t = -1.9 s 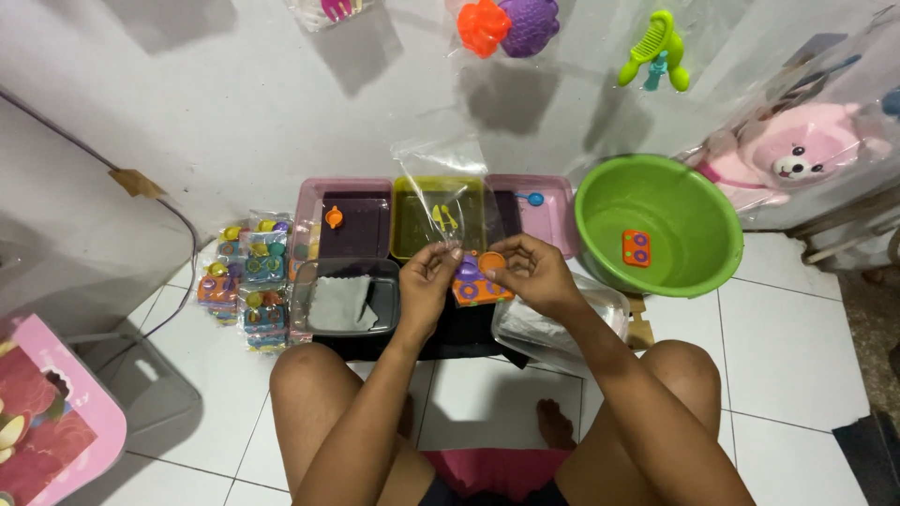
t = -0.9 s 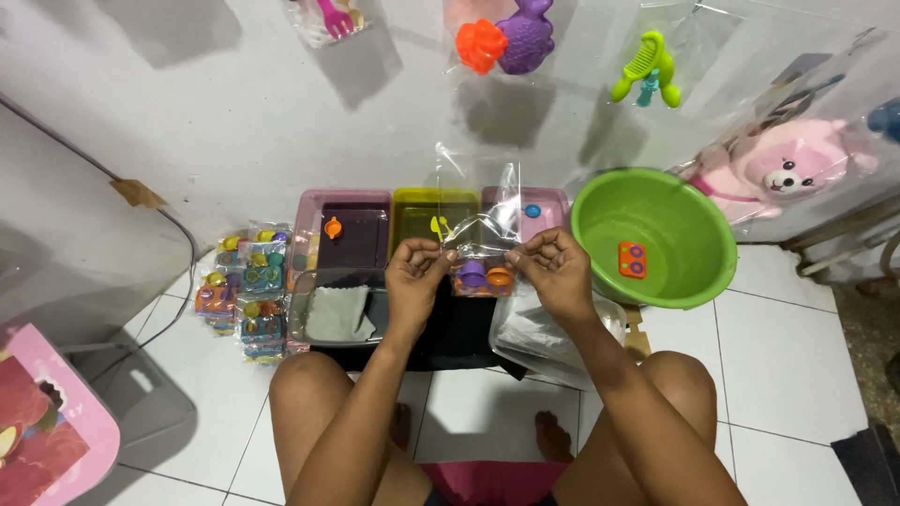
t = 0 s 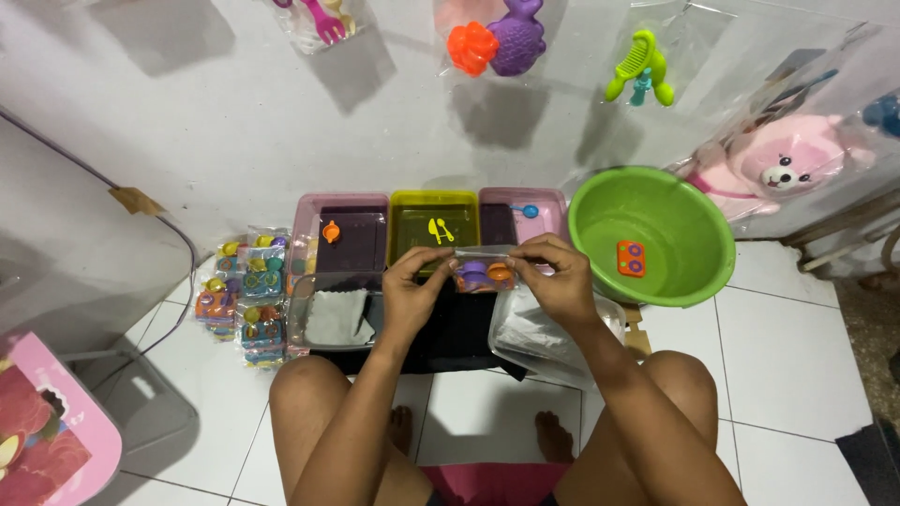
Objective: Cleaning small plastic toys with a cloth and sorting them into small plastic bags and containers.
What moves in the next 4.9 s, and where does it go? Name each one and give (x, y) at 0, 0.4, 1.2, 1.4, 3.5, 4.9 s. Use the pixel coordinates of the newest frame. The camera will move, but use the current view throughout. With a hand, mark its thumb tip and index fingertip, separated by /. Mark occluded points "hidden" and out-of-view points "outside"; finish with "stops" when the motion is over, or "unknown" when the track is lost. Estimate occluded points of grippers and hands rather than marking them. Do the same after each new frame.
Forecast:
clear plastic bag of toy kitchen pieces: (484, 270) (482, 268) (500, 280) (502, 275) hidden hidden
purple and white cloth: (337, 316) (337, 316) (337, 316) (337, 316) (337, 316) (406, 232)
left hand: (457, 264)/(453, 251) (454, 263)/(452, 255) (495, 304)/(487, 270) (488, 295)/(483, 274) (270, 254)/(266, 272) (379, 228)/(371, 237)
right hand: (508, 263)/(511, 254) (504, 267)/(506, 262) (528, 254)/(536, 228) (538, 243)/(545, 219) (574, 241)/(571, 242) (631, 237)/(636, 238)

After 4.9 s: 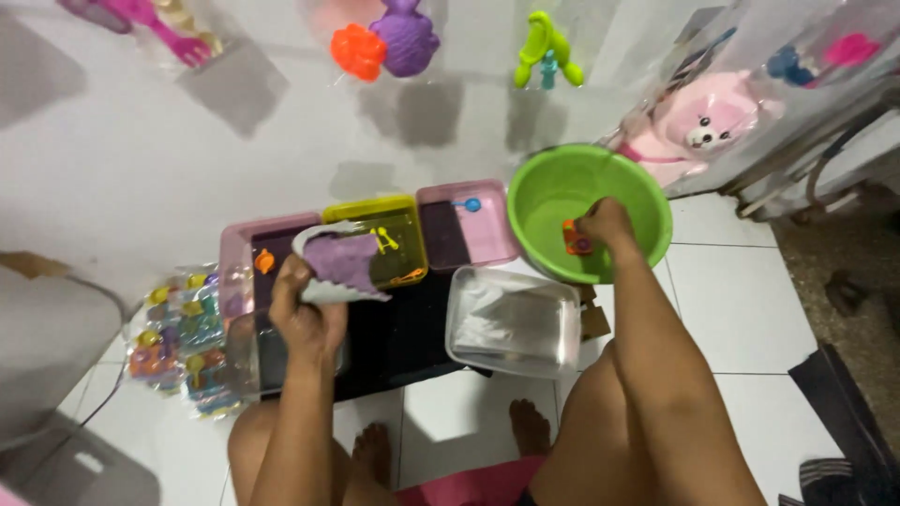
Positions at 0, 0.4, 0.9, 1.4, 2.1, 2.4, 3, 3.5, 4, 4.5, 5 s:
purple and white cloth: (339, 263) (363, 286) (384, 275) (415, 282) (394, 280) (389, 273) (400, 281) (402, 265) (416, 274) (420, 283) (411, 278)
orange toy stove with purple burners: (577, 236) (573, 228) (546, 237) (523, 172) (414, 253) (396, 272) (416, 247) (405, 274) (403, 261) (405, 269) (389, 263)
left hand: (300, 270)/(293, 281) (326, 264)/(340, 241) (351, 277)/(347, 273) (366, 249)/(395, 237) (318, 248)/(386, 248) (314, 250)/(385, 249) (322, 246)/(397, 239) (336, 243)/(407, 240) (406, 262)/(401, 250) (407, 267)/(392, 242) (389, 261)/(368, 236)
right hand: (583, 220)/(588, 220) (567, 246)/(591, 224) (547, 234)/(547, 243) (519, 182)/(530, 162) (405, 289)/(410, 266) (394, 303)/(399, 269) (405, 279)/(418, 231) (403, 302)/(409, 251) (398, 295)/(428, 219) (436, 239)/(412, 254) (431, 230)/(423, 293)

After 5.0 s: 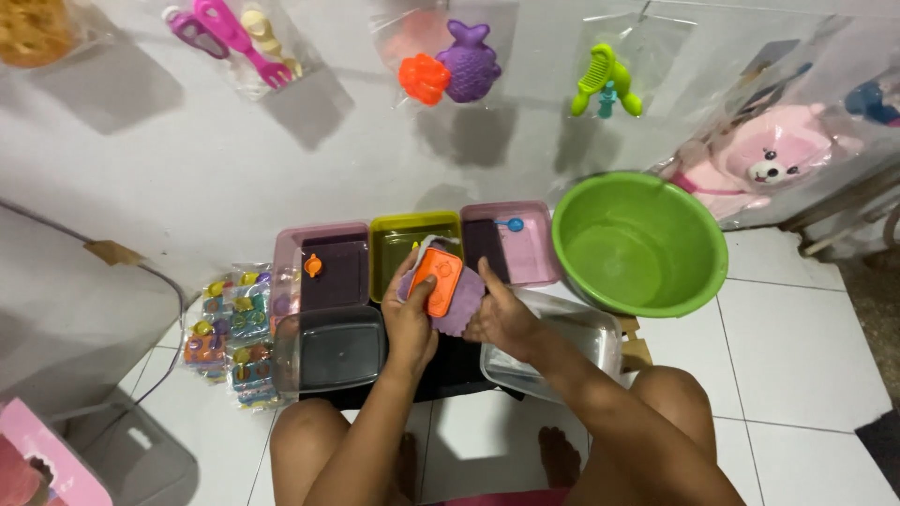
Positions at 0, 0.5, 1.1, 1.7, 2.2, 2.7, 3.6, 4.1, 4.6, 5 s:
purple and white cloth: (454, 297) (489, 256) (472, 274) (462, 265) (439, 285) (425, 301) (443, 276) (455, 281) (479, 269) (434, 289)
orange toy stove with purple burners: (436, 281) (470, 289) (459, 296) (442, 298) hidden hidden (462, 314) (452, 309) (461, 284) (465, 290)
left hand: (435, 279)/(416, 253) (479, 294)/(471, 269) (457, 283)/(455, 270) (425, 270)/(446, 269) (413, 271)/(436, 269) (412, 265)/(433, 266) (452, 291)/(464, 292) (471, 306)/(447, 275) (459, 282)/(448, 258) (447, 293)/(455, 283)
right hand: (480, 252)/(468, 314) (473, 265)/(498, 290) (480, 271)/(486, 303) (453, 295)/(474, 321) (438, 320)/(461, 337) (425, 329)/(450, 332) (469, 286)/(453, 266) (473, 280)/(473, 304) (486, 281)/(488, 309) (469, 304)/(439, 277)

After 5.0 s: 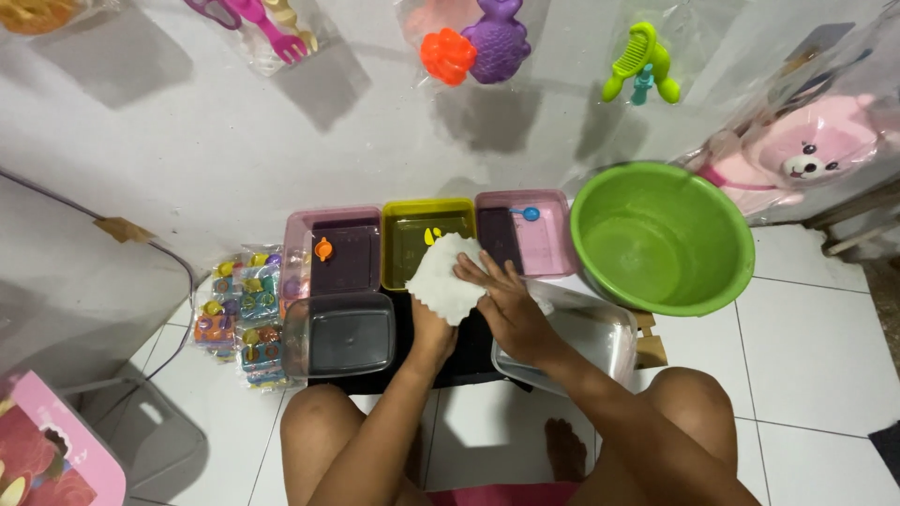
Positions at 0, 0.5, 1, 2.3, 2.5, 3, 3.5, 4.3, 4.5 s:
purple and white cloth: (449, 278) (445, 273) (469, 262) (462, 258) (485, 257) (481, 297) (508, 275) (507, 256) (494, 244)
orange toy stove with purple burners: (480, 281) (486, 289) (492, 299) (470, 281) (467, 279) (463, 259) (434, 260) (452, 268) (478, 280)
left hand: (460, 282)/(469, 272) (458, 283)/(446, 258) (474, 288)/(466, 269) (459, 271)/(473, 264) (449, 265)/(447, 245) (461, 270)/(449, 237) (421, 262)/(413, 236) (450, 272)/(438, 245) (463, 281)/(463, 249)
right hand: (484, 296)/(455, 266) (482, 298)/(461, 267) (496, 278)/(477, 285) (480, 288)/(474, 252) (532, 249)/(517, 261) (475, 296)/(479, 260) (520, 255)/(529, 254) (525, 236)/(526, 255) (487, 267)/(501, 290)

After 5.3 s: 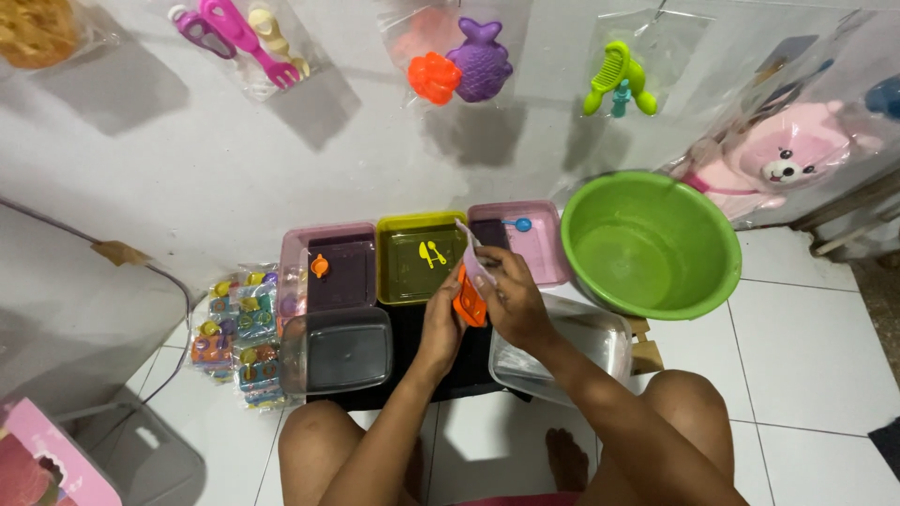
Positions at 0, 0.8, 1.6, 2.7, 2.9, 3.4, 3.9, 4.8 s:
purple and white cloth: (474, 259) (464, 264) (462, 267) (469, 271) (480, 290) (467, 278) (470, 302) (472, 273)
orange toy stove with purple burners: (470, 298) (449, 297) (453, 305) (462, 294) (465, 288) (474, 309) (469, 327) (467, 311)
left hand: (453, 284)/(464, 257) (429, 281)/(451, 271) (416, 273)/(455, 265) (442, 268)/(477, 279) (447, 275)/(477, 271) (449, 275)/(475, 289) (442, 270)/(470, 291) (457, 271)/(477, 292)
right hand: (476, 277)/(475, 289) (463, 295)/(465, 288) (464, 287)/(464, 289) (479, 283)/(479, 263) (482, 281)/(481, 273) (476, 282)/(473, 274) (472, 294)/(469, 290) (488, 267)/(480, 266)

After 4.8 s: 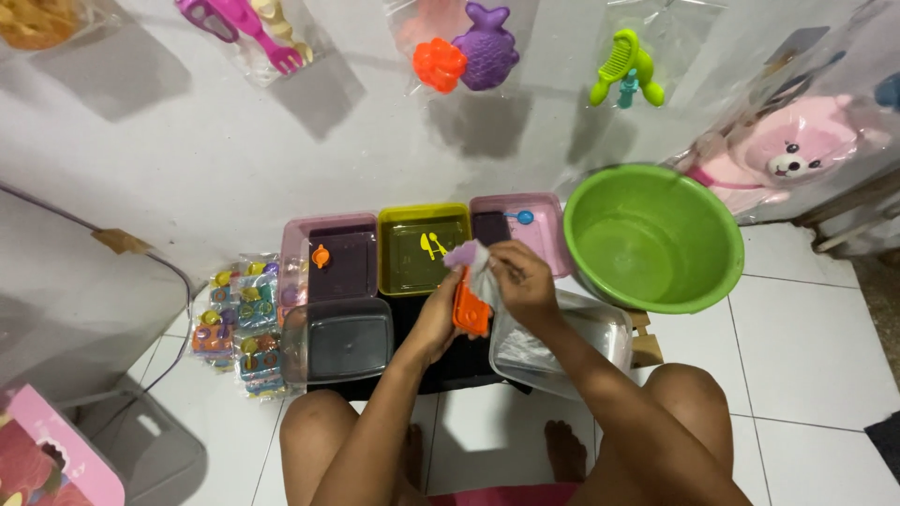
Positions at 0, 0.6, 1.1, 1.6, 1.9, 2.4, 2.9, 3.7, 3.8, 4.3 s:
purple and white cloth: (475, 268) (470, 287) (478, 282) (464, 297) (470, 300) (455, 294) (466, 280) (455, 288) (455, 298) (463, 296)
orange toy stove with purple burners: (470, 306) (461, 295) (454, 285) (452, 263) (461, 265) (441, 259) (444, 256) (439, 259) (440, 259) (449, 256)
left hand: (459, 266)/(480, 288) (451, 263)/(479, 286) (430, 256)/(464, 274) (438, 262)/(459, 251) (451, 267)/(468, 256) (427, 257)/(434, 232) (448, 267)/(431, 232) (420, 271)/(422, 232) (419, 271)/(420, 232) (442, 275)/(439, 236)
right hand: (491, 262)/(484, 261) (467, 291)/(471, 291) (482, 288)/(485, 282) (462, 302)/(458, 298) (466, 300)/(462, 294) (454, 313)/(457, 304) (464, 295)/(466, 290) (466, 297)/(456, 292) (465, 297)/(458, 294) (468, 287)/(457, 278)

